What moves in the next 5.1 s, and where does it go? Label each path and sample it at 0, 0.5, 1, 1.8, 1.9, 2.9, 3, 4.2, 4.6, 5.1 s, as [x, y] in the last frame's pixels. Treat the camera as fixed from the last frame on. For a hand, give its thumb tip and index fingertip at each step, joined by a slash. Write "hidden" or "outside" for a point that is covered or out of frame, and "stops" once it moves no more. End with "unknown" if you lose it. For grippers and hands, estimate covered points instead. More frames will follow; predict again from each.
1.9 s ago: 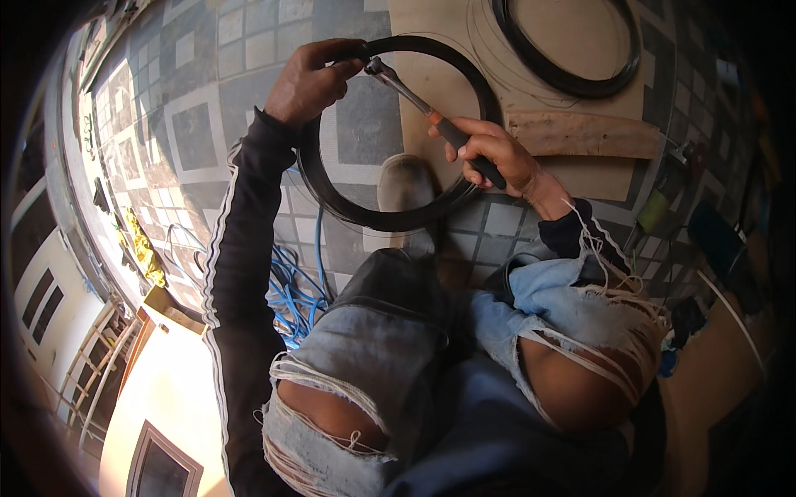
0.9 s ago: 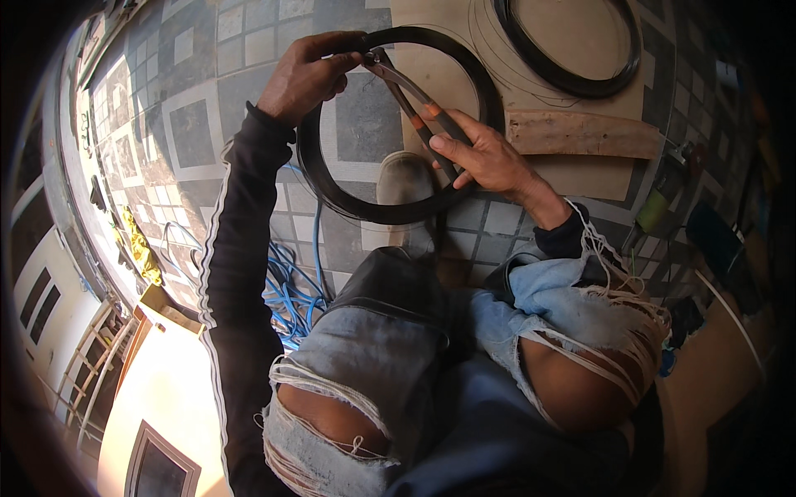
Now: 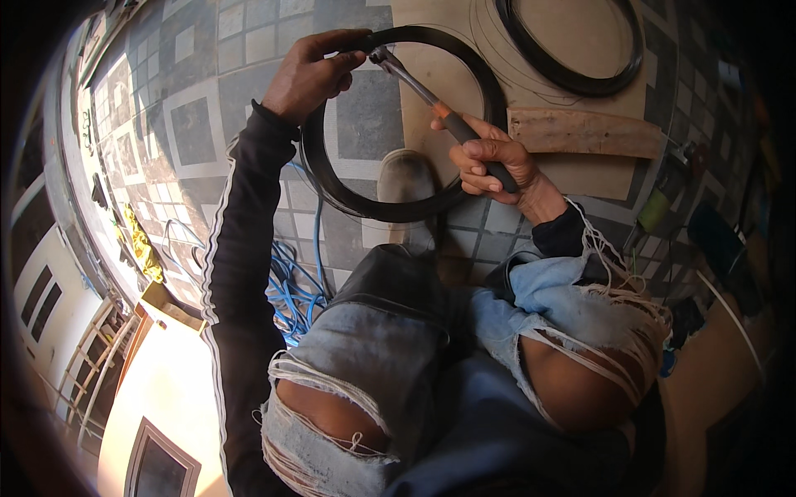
thin coil of black wire: [404, 123] [405, 124] [402, 123] [404, 123] [403, 127] [411, 127] [411, 127] [409, 138] [381, 104] [387, 48]
pincers with black and orange handles: [440, 109] [437, 114] [434, 111] [429, 114] [429, 118] [546, 81] [628, 60] [661, 64] stops
left hand: [361, 57]/[371, 40] [362, 55]/[370, 35] [360, 54]/[368, 37] [362, 54]/[371, 36] [361, 56]/[370, 37] [348, 58]/[356, 44] [350, 59]/[356, 49] [256, 110]/[311, 87] [346, 169]/[339, 155] [348, 95]/[329, 65]
right hand: [470, 147]/[432, 130] [451, 135]/[419, 135] [453, 150]/[446, 114] [442, 148]/[428, 115] [439, 149]/[427, 121] [529, 113]/[525, 126] [602, 84]/[603, 94] [392, 71]/[410, 54] [385, 24]/[411, 11] outside

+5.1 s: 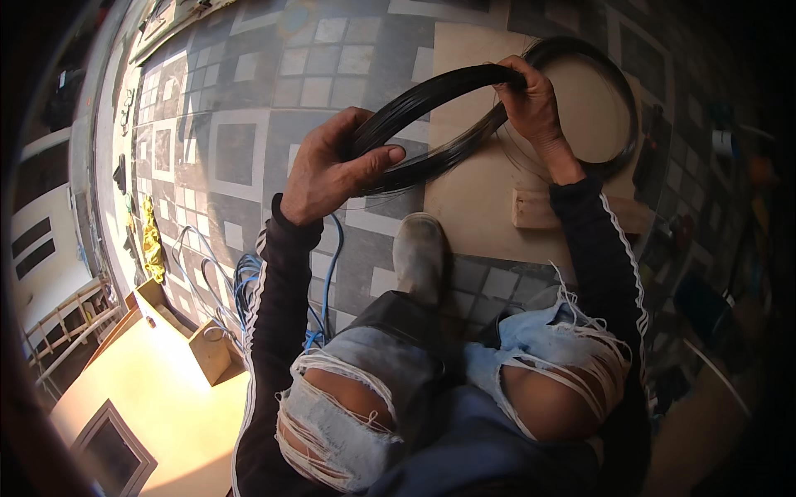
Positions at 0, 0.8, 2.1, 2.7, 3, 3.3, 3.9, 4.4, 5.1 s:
thin coil of black wire: [429, 128] [425, 106] [428, 106] [431, 106] [416, 111] [409, 121] [409, 129] [434, 148] [436, 148]
left hand: [397, 161]/[385, 132] [343, 111]/[339, 75] [356, 63]/[363, 55] [370, 66]/[374, 51] [391, 104]/[374, 59] [406, 109]/[406, 52] [402, 106]/[368, 110] [403, 102]/[372, 124] [387, 105]/[364, 127]
right hand: [484, 78]/[491, 79] [487, 68]/[488, 67] [485, 72]/[488, 72] [480, 73]/[483, 72] [457, 81]/[465, 81] [437, 93]/[450, 89] [428, 84]/[448, 80] [492, 82]/[499, 65] [585, 192]/[584, 187]

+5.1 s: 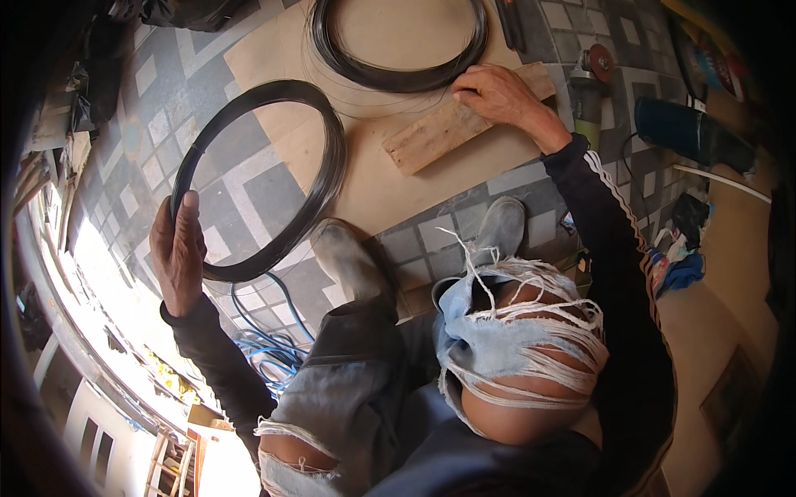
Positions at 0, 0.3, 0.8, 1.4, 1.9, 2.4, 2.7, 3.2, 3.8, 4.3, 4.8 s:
thin coil of black wire: [259, 180] [258, 178] [255, 178] [255, 183] [258, 181] [249, 186] [244, 190] [249, 189] [256, 191] [258, 190] [260, 184]
short piece of thin tie wire: hidden hidden hidden hidden hidden hidden [235, 148] [231, 174] [217, 180] [223, 194] [208, 170]
left hand: [187, 190]/[194, 213] [186, 188]/[193, 212] [185, 187]/[194, 210] [193, 188]/[199, 211] [202, 188]/[201, 215] [200, 191]/[212, 193] [192, 192]/[215, 182] [193, 194]/[217, 176] [192, 176]/[230, 218] [195, 176]/[231, 211] [218, 187]/[188, 172]
right hand: [460, 94]/[458, 89] [441, 90]/[435, 91] [431, 100]/[430, 98] [424, 107]/[424, 105] [400, 107]/[403, 104] [298, 168]/[290, 166] [267, 139]/[244, 133] [272, 164]/[257, 150] [249, 185]/[222, 176] [242, 202]/[235, 189] [238, 196]/[240, 192]

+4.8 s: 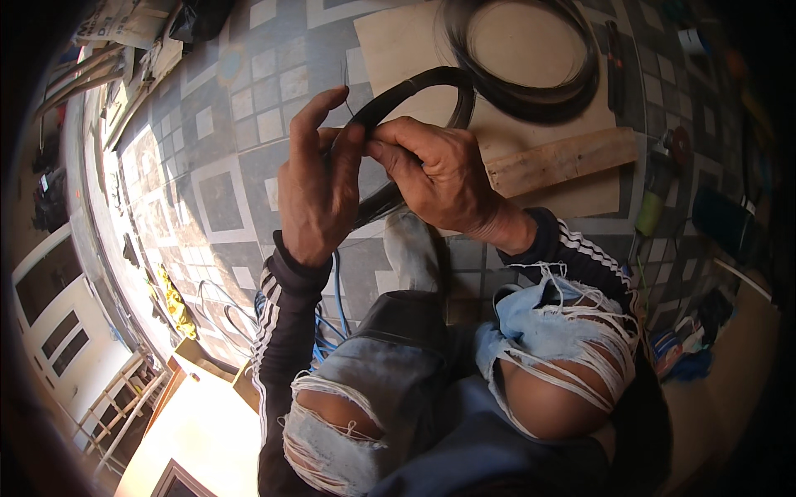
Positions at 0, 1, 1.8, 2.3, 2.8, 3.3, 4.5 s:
short piece of thin tie wire: [352, 113] [364, 132] [351, 125] [344, 121] [344, 124] [341, 126] [335, 116]
left hand: [358, 133]/[326, 107] [354, 136]/[343, 111] [340, 123]/[345, 114] [329, 113]/[334, 107] [325, 114]/[331, 108] [323, 114]/[330, 107] [316, 107]/[324, 101]
right hand: [377, 148]/[377, 146] [377, 143]/[370, 138] [368, 117]/[354, 127] [354, 133]/[350, 126] [357, 124]/[345, 143] [339, 146]/[354, 122] [353, 134]/[344, 144]

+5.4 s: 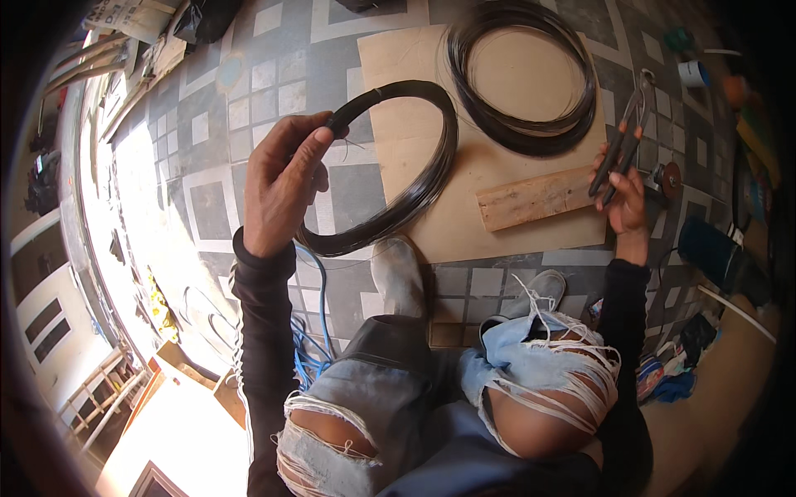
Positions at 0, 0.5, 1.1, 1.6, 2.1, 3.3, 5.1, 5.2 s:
thin coil of black wire: [376, 168] [371, 172] [368, 171] [372, 169] [363, 172] [363, 172] [364, 182] [363, 182]
pincers with black and orange handles: [628, 132] [448, 178] [422, 175] [414, 177] [401, 191] [401, 186] [414, 189] [415, 192]
right hand: [614, 166]/[600, 142] [459, 220]/[447, 175] [441, 209]/[420, 155] [425, 223]/[425, 188] [417, 245]/[415, 187] [413, 222]/[395, 209] [444, 203]/[427, 227] [442, 203]/[421, 237]

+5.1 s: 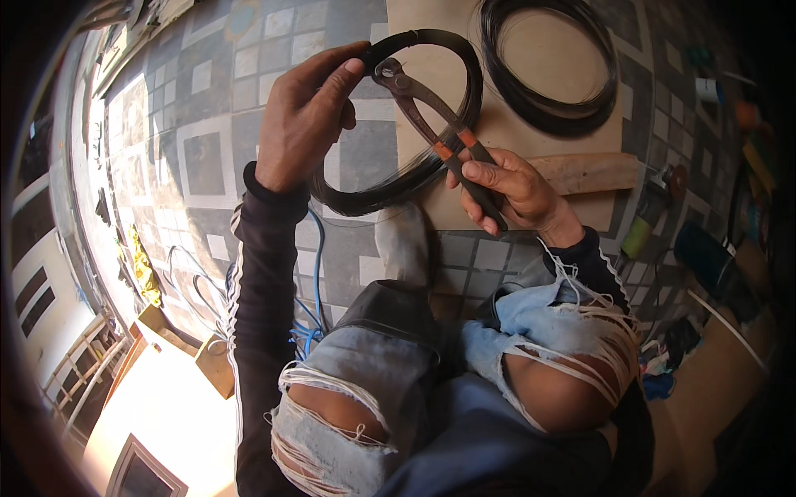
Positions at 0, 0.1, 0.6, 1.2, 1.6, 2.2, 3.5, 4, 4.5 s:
pincers with black and orange handles: [445, 139] [450, 141] [439, 135] [419, 134] [414, 131] [415, 124] [422, 136] [411, 130] [431, 150]
left hand: [359, 63]/[365, 53] [361, 66]/[367, 53] [351, 63]/[358, 49] [349, 62]/[356, 48] [348, 55]/[356, 45] [351, 52]/[352, 49] [350, 51]/[353, 47] [348, 51]/[348, 48] [336, 55]/[332, 52]
right hand: [475, 157]/[452, 182] [475, 156]/[447, 190] [468, 147]/[430, 156] [414, 183]/[403, 166] [411, 164]/[407, 160] [418, 146]/[412, 144] [432, 157]/[402, 179] [411, 155]/[406, 146] [433, 168]/[427, 177]

